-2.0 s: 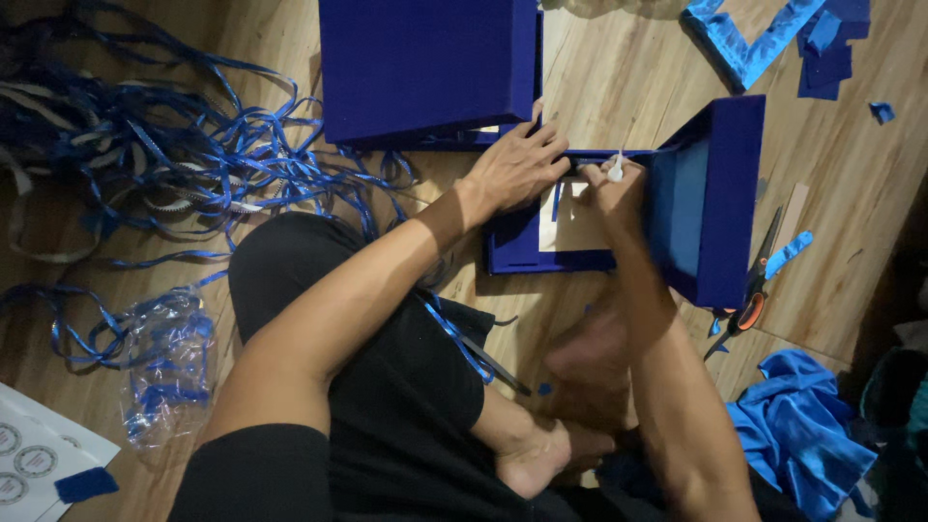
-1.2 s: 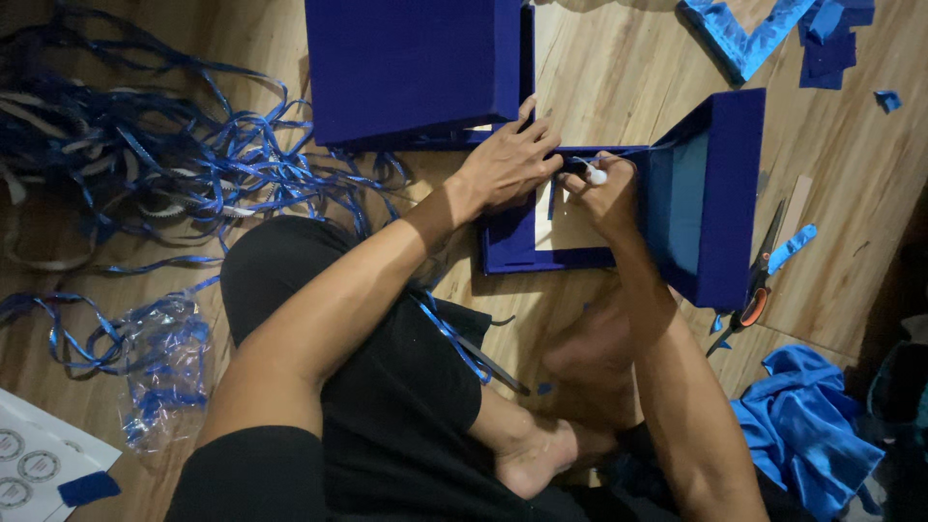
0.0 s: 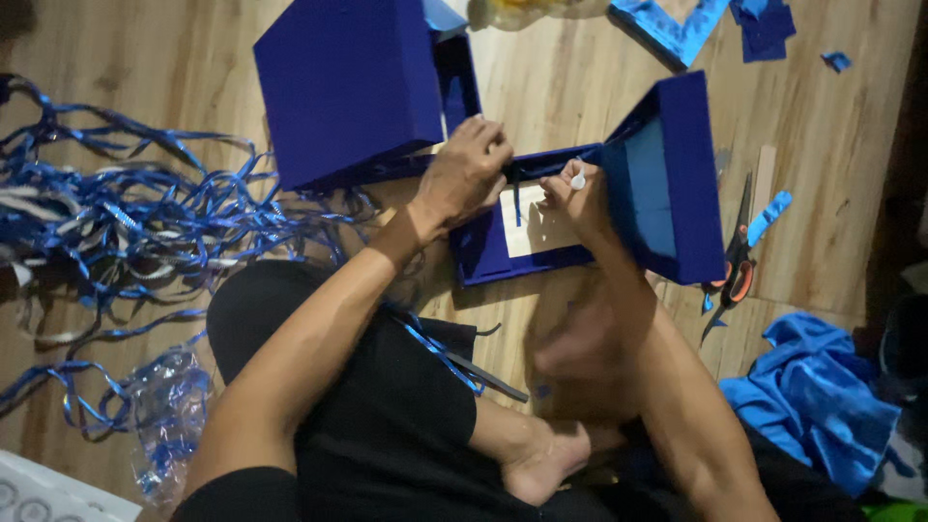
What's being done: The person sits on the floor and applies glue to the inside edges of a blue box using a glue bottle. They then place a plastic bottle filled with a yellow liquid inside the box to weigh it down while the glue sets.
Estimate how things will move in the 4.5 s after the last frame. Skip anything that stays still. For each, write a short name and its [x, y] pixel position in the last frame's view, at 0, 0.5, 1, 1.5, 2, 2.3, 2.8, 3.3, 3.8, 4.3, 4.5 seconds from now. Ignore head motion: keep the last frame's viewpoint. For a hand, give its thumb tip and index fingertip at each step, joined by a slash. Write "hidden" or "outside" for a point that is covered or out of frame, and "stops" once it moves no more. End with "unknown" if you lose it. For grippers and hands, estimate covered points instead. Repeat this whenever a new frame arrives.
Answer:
small white glue bottle: [579, 181] [575, 215] [585, 210] [583, 211] [576, 203] [570, 213] [569, 225] [572, 222] [574, 219] [573, 221] [574, 226]
dark blue hinged box: [594, 200] [575, 206] [590, 202] [593, 202] stops
left hand: [512, 183]/[514, 171] [536, 263]/[516, 251] [531, 253]/[511, 244] [528, 250]/[506, 240] [519, 248]/[500, 237] [516, 248]/[500, 243] [517, 251]/[505, 247] [529, 267]/[513, 261] [524, 259]/[511, 255] [521, 251]/[509, 251] [524, 252]/[510, 248]
right hand: [539, 190]/[555, 198] [544, 214]/[562, 223] [552, 220]/[571, 227] [551, 219]/[571, 225] [564, 233]/[573, 210] [558, 235]/[576, 216] [557, 245]/[573, 229] stops

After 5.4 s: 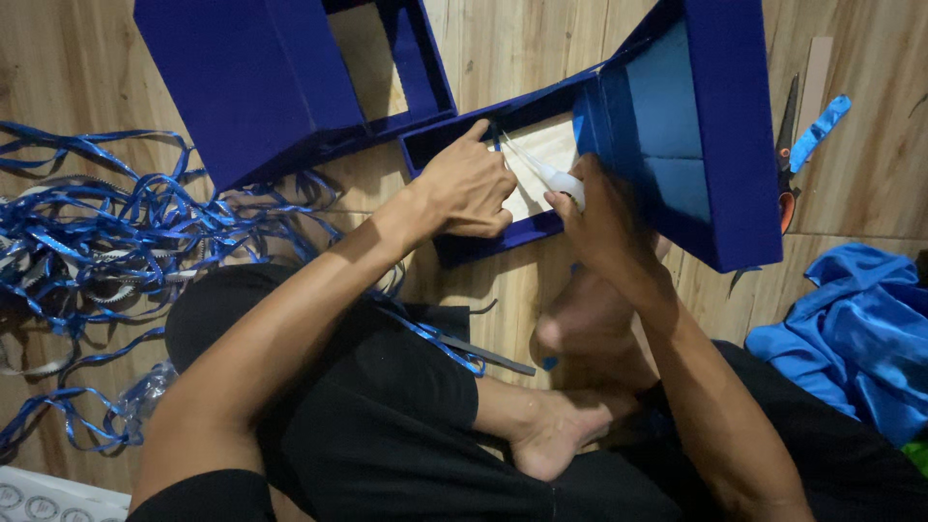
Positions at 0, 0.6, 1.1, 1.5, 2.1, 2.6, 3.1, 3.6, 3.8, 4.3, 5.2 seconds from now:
left hand: [505, 218]/[491, 209] [507, 217]/[493, 209] [506, 217]/[495, 209] [506, 217]/[496, 211] [506, 217]/[498, 210] [511, 215]/[502, 207] [514, 216]/[504, 205] [515, 217]/[503, 207] [512, 216]/[502, 208] [513, 218]/[503, 206] [450, 211]/[423, 202]
right hand: [551, 199]/[571, 189] [551, 198]/[572, 188] [556, 200]/[577, 192] [563, 194]/[580, 184] [558, 193]/[575, 185] [557, 194]/[576, 185] [559, 192]/[577, 184] [558, 191]/[577, 184] [560, 192]/[577, 185] [558, 191]/[575, 184] [566, 210]/[577, 196]

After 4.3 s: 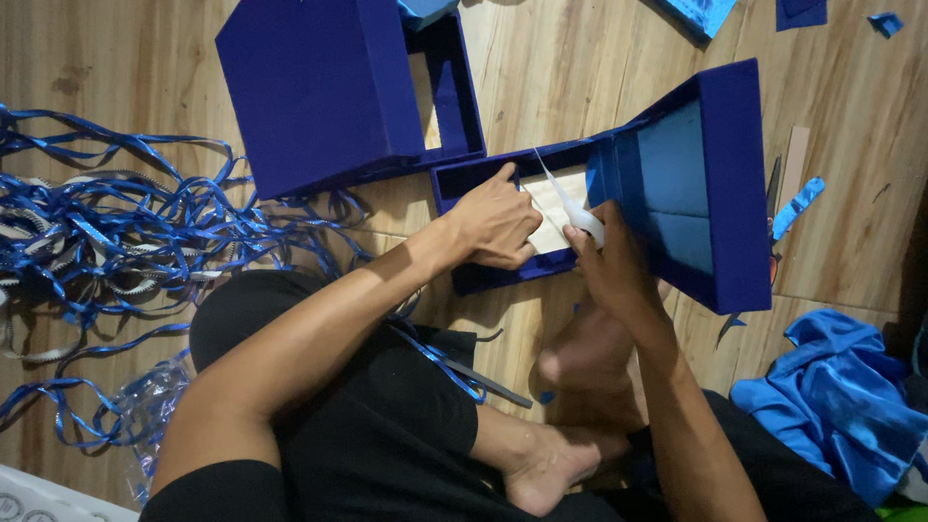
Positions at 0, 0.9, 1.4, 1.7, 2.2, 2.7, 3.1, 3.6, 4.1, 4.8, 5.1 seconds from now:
small white glue bottle: [584, 220] [594, 231] [691, 293] [718, 270] [731, 246] [730, 291] [759, 315] [768, 330] [779, 340] [739, 244] [710, 250]
dark blue hinged box: [609, 204] [613, 194] [619, 178] [613, 175] [605, 196] [605, 196] [605, 196] [605, 196] [605, 196] [588, 207] [623, 208]
left hand: [530, 254]/[519, 243] [473, 242]/[447, 231] [461, 244]/[446, 231] [455, 254]/[438, 249] [500, 303]/[498, 302] [417, 297]/[405, 259] [542, 493]/[493, 408] [560, 502]/[520, 414] [589, 474]/[572, 412] [661, 371]/[672, 299] [697, 388]/[728, 307]
right hand: [572, 235]/[586, 230] [582, 251]/[592, 240] [671, 320]/[701, 302] [675, 315]/[703, 287] [694, 289]/[704, 267] [703, 313]/[711, 282] [723, 326]/[730, 291] [728, 337]/[739, 309] [732, 345]/[744, 321] [706, 240]/[729, 234] [686, 246]/[703, 229]

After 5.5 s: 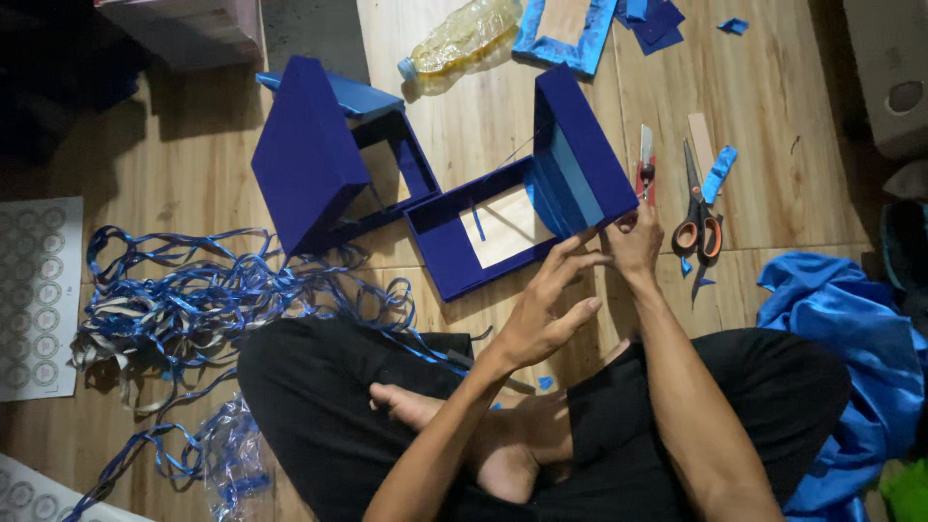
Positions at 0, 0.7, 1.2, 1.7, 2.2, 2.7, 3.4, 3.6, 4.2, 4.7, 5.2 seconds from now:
dark blue hinged box: [529, 193] [529, 193] [529, 193] [532, 186] [527, 190] [529, 188] [531, 188] [534, 187] [529, 191] [476, 206] [476, 206]
dark blue hinged box: [336, 162] [336, 162] [336, 162] [336, 162] [318, 159] [311, 167] [313, 167] [316, 167] [324, 154] [303, 162] [294, 158]
left hand: [603, 307]/[609, 267] [597, 311]/[592, 298] [586, 345]/[579, 324] [490, 276]/[451, 265] [324, 216]/[270, 204] [307, 222]/[260, 210] [315, 216]/[259, 210] [317, 217]/[262, 211] [343, 217]/[284, 205] [307, 227]/[255, 214] [316, 229]/[260, 208]
right hand: [605, 218]/[624, 200] [556, 238]/[543, 235] [532, 279]/[532, 253] [558, 246]/[563, 264] [593, 226]/[589, 266] [596, 229]/[594, 257] [594, 228]/[596, 257] [592, 229]/[596, 259] [590, 229]/[585, 269] [406, 181]/[413, 159] [385, 174]/[351, 146]

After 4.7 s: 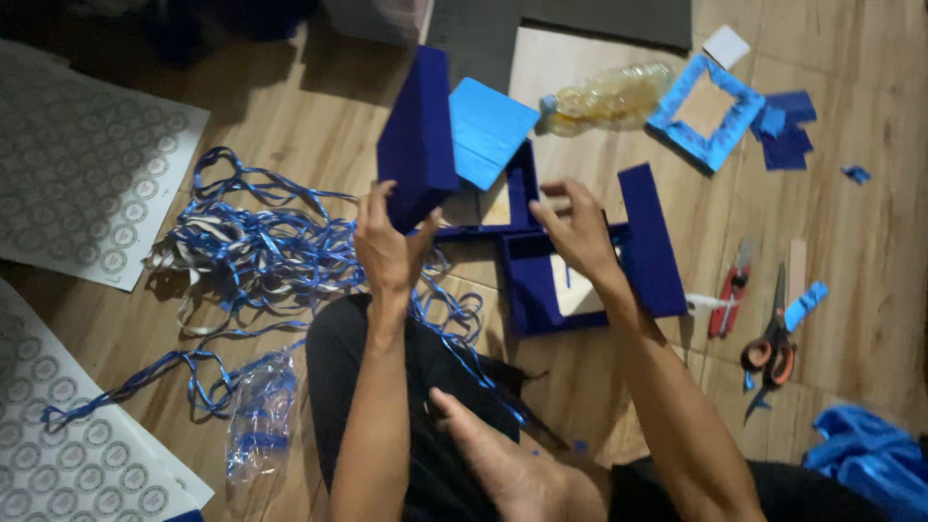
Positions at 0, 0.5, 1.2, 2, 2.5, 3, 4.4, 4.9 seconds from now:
dark blue hinged box: [597, 268] [597, 268] [597, 268] [648, 256] [669, 271] [665, 258] [673, 234] [634, 243]
dark blue hinged box: [445, 157] [437, 150] [457, 155] [470, 168] stops
board edged with blue satin: [705, 112] [705, 112] [705, 112] [705, 112] [705, 112] [705, 112] [718, 109] [927, 151]
light blue satin panel: [487, 130] [506, 115] [449, 78] [460, 90] stops
left hand: [438, 219]/[395, 189] [444, 224]/[400, 186] [464, 227]/[426, 180] [549, 308]/[538, 280] [537, 315]/[526, 290] [570, 381]/[557, 353] [637, 305]/[637, 294] [593, 293]/[593, 290]
right hand: [537, 210]/[547, 193] [503, 193]/[485, 157] [489, 124]/[481, 98] [604, 262]/[604, 228] [723, 343]/[742, 318] [751, 239]/[785, 211] [702, 128]/[777, 133] outside

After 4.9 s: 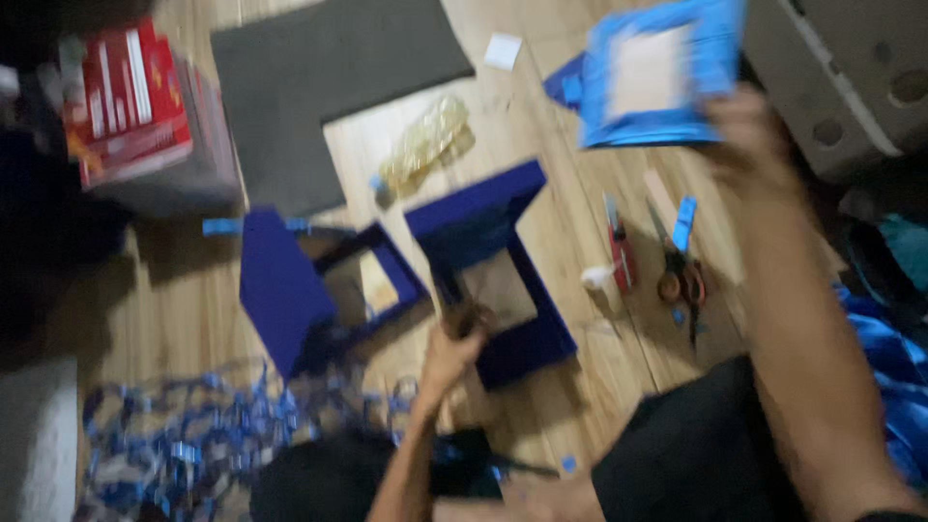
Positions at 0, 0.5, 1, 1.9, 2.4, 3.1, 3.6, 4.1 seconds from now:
dark blue hinged box: [486, 276] [482, 268] [481, 264] [503, 284] [480, 254] [502, 329] [500, 343] [500, 341]
board edged with blue satin: [655, 75] [600, 413] [615, 391] stops
plastic bottle of yellow liquid: [423, 146] [423, 146] [423, 146] [421, 148] [601, 42] [620, 361] [623, 374] [587, 413]
left hand: [485, 332]/[487, 326] [446, 352]/[452, 347] [452, 341]/[452, 334] [457, 345]/[462, 330] [465, 324]/[443, 308] [468, 395]/[454, 362] [472, 399]/[455, 380] [456, 354]/[414, 335]
right hand: [684, 105]/[692, 109] [651, 428]/[653, 419] [694, 393]/[720, 376] [453, 152]/[424, 109] [583, 53]/[601, 13] [664, 397]/[702, 316] [687, 380]/[680, 360] [638, 411]/[641, 397]

